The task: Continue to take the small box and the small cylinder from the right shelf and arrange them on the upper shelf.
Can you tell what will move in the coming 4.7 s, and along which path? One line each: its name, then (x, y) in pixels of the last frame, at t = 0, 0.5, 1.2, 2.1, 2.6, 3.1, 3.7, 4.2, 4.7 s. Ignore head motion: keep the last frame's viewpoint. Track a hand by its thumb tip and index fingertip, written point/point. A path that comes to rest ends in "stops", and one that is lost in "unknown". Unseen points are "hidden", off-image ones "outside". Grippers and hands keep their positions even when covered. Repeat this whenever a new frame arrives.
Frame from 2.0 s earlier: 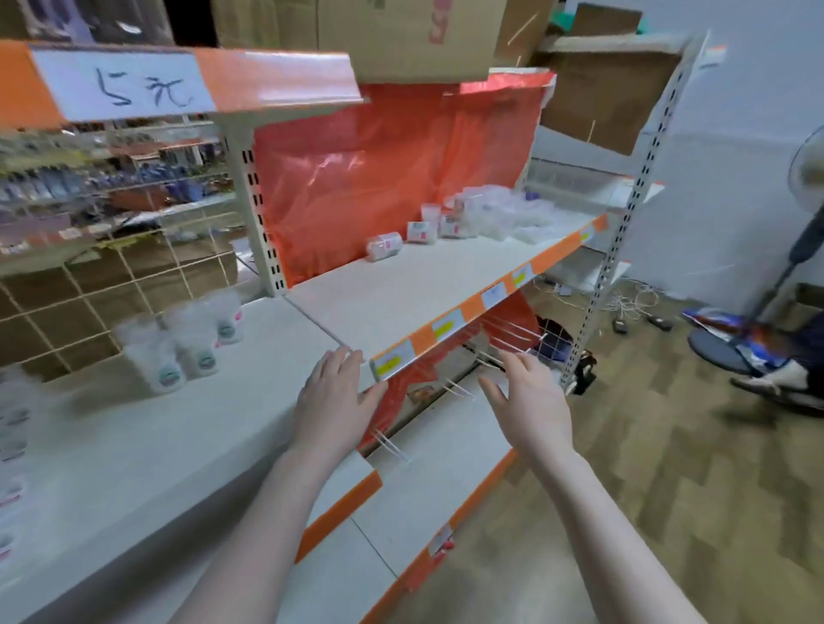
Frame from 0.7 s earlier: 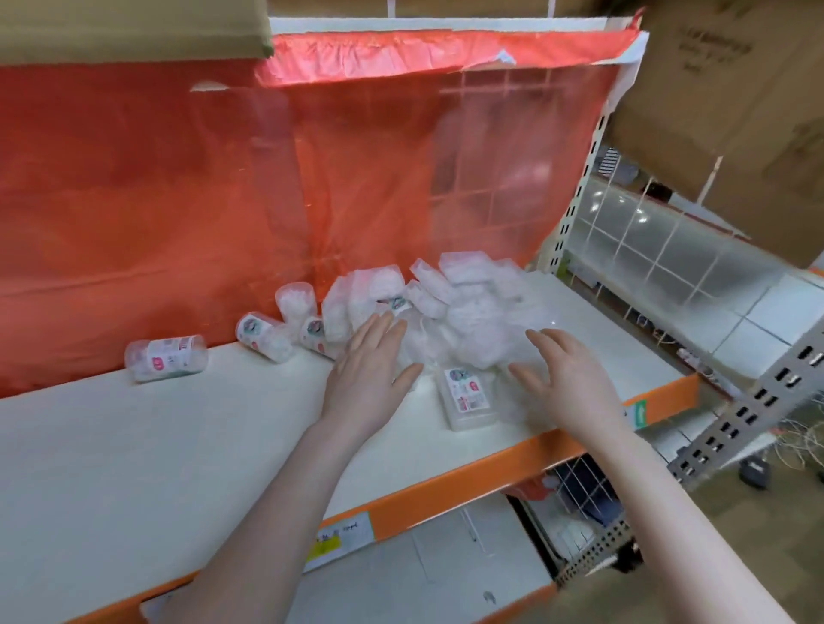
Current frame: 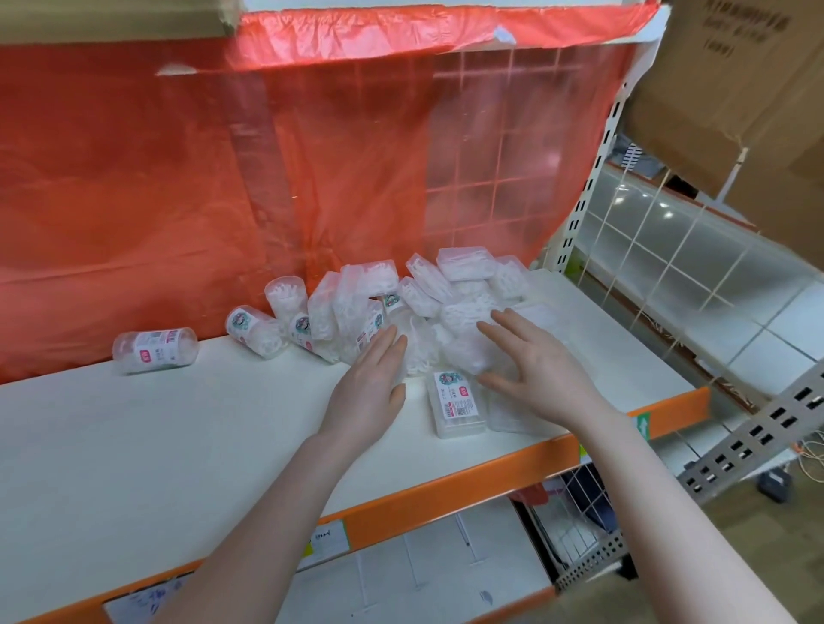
small clear plastic box: (407, 355) (365, 388) (365, 405) (228, 476) outside hidden hidden outside outside
small clear plastic box: (476, 352) (459, 355) (463, 363) (351, 435) outside outside outside outside outside
left hand: (396, 375)/(402, 325) (395, 427)/(389, 365) (362, 424)/(353, 371) (232, 505)/(208, 438) outside unknown
right hand: (476, 373)/(480, 317) (467, 362)/(464, 344) (456, 383)/(461, 333) (348, 457)/(352, 395) outside outside outside outside outside

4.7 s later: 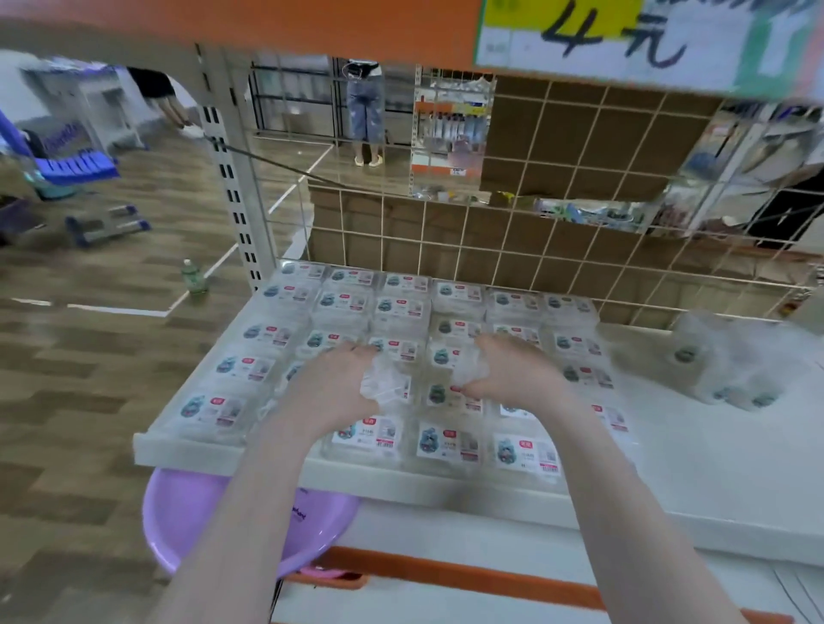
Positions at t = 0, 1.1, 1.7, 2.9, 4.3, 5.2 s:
small clear plastic box: (471, 365) (496, 361) (499, 362) (505, 356) (460, 325) (454, 317)
left hand: (376, 396)/(379, 337) (389, 384)/(382, 331) (391, 383)/(381, 330) (396, 384)/(380, 328) (397, 386)/(381, 328) (390, 392)/(392, 333)
right hand: (462, 386)/(474, 345) (510, 387)/(514, 334) (532, 383)/(476, 320) (479, 376)/(502, 346) (450, 344)/(465, 307) (455, 331)/(454, 306)

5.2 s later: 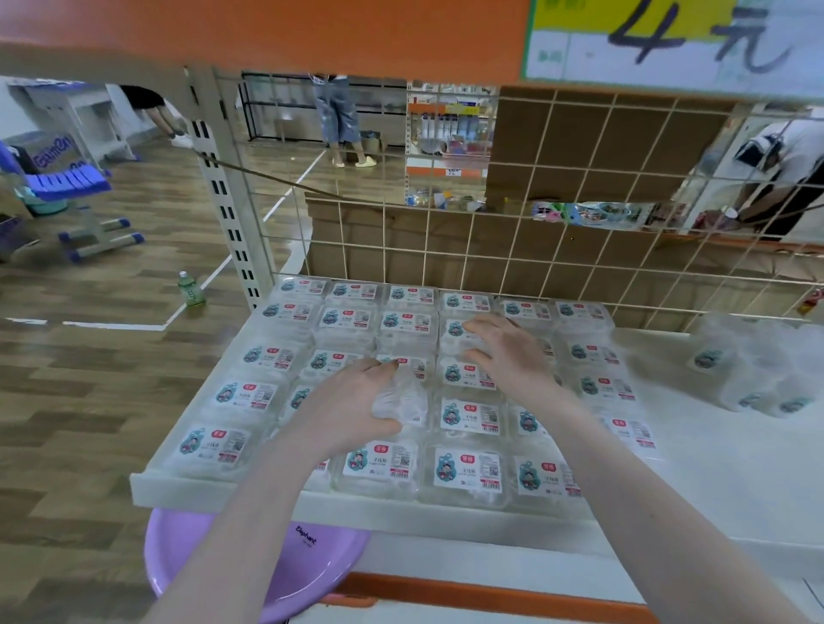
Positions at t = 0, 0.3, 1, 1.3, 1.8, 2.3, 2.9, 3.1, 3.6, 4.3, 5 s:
small clear plastic box: (400, 399) (401, 402) (548, 419) (552, 427) (561, 422) (559, 426) (543, 405) (537, 409) (551, 420) (524, 416) (526, 427)
left hand: (401, 416)/(400, 352) (401, 418)/(407, 355) (563, 441)/(549, 373) (573, 463)/(558, 387) (579, 430)/(573, 399) (576, 412)/(582, 385) (566, 425)/(553, 365) (560, 433)/(548, 374) (552, 455)/(579, 374) (550, 453)/(549, 379) (522, 446)/(572, 390)
right hand: (465, 346)/(462, 319) (514, 363)/(519, 343) (688, 432)/(679, 414) (682, 438)/(671, 427) (682, 442)/(674, 423) stops

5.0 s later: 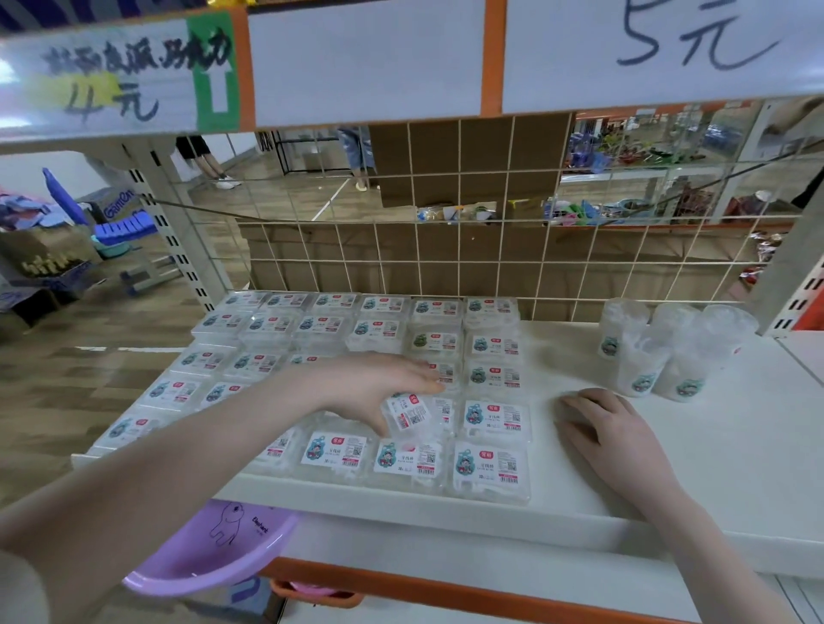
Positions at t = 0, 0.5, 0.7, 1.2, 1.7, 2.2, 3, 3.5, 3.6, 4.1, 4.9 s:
small clear plastic box: (407, 413) (434, 352) (439, 335) (434, 332) (431, 337) (431, 337) hidden hidden hidden hidden hidden
left hand: (391, 429)/(447, 378) (437, 379)/(446, 326) (450, 361)/(438, 339) (448, 353)/(448, 329) (451, 349)/(446, 329) (596, 418)/(592, 376) outside outside outside outside outside
right hand: (568, 431)/(568, 408) (566, 425)/(566, 405) (567, 427)/(566, 407) (569, 430)/(567, 409) (596, 425)/(597, 405) (800, 567)/outside outside outside outside outside outside

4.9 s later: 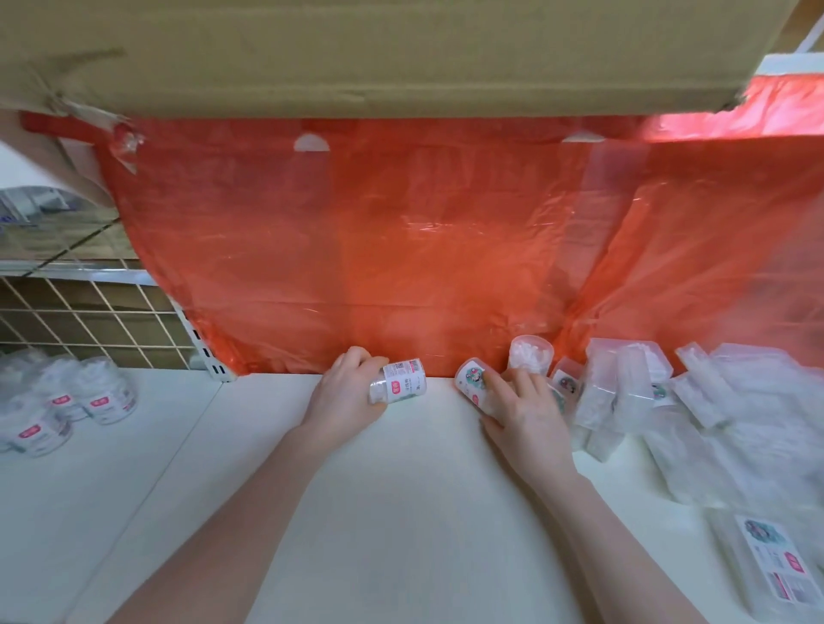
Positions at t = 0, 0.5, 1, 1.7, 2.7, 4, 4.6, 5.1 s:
small clear labelled cylinder: (397, 381) (387, 402) (329, 433) outside outside outside outside outside
small clear labelled cylinder: (480, 386) (474, 393) (449, 406) (187, 484) (32, 458) (38, 443) (51, 433) (48, 427)
left hand: (379, 395)/(386, 357) (374, 427)/(374, 375) (326, 439)/(320, 384) outside outside outside outside outside
right hand: (493, 435)/(488, 382) (487, 432)/(477, 377) (460, 420)/(454, 379) (192, 492)/(162, 432) (46, 451)/(10, 417) (24, 441)/(41, 402) (40, 424)/(52, 388) (35, 421)/(52, 386)

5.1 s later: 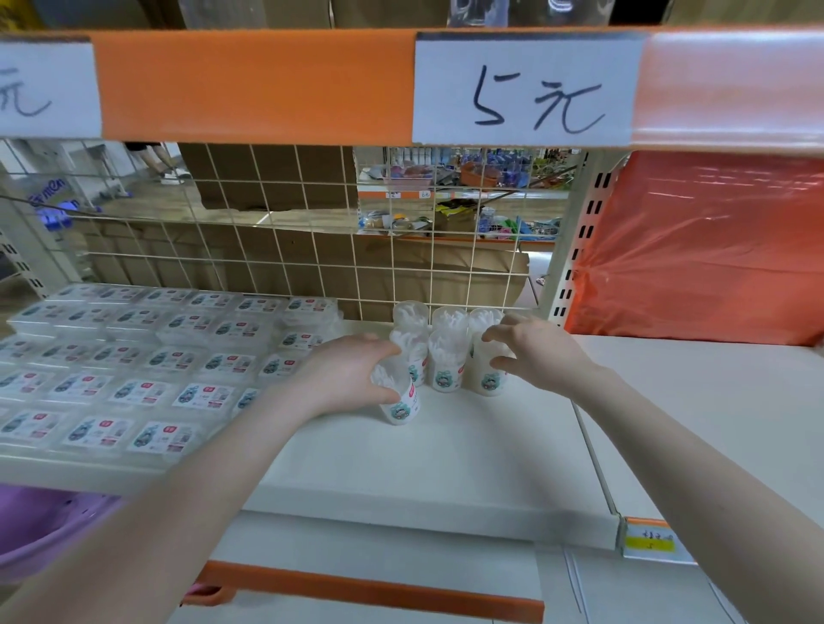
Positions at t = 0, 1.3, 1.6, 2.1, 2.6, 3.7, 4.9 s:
left hand: (401, 388)/(404, 339) (416, 377)/(420, 346) (417, 375)/(412, 355) (413, 401)/(413, 358) (524, 464)/(511, 399) outside outside
right hand: (487, 357)/(479, 330) (518, 415)/(524, 408) (519, 417)/(521, 403) (585, 485)/(595, 484) (723, 545)/(753, 513) outside outside

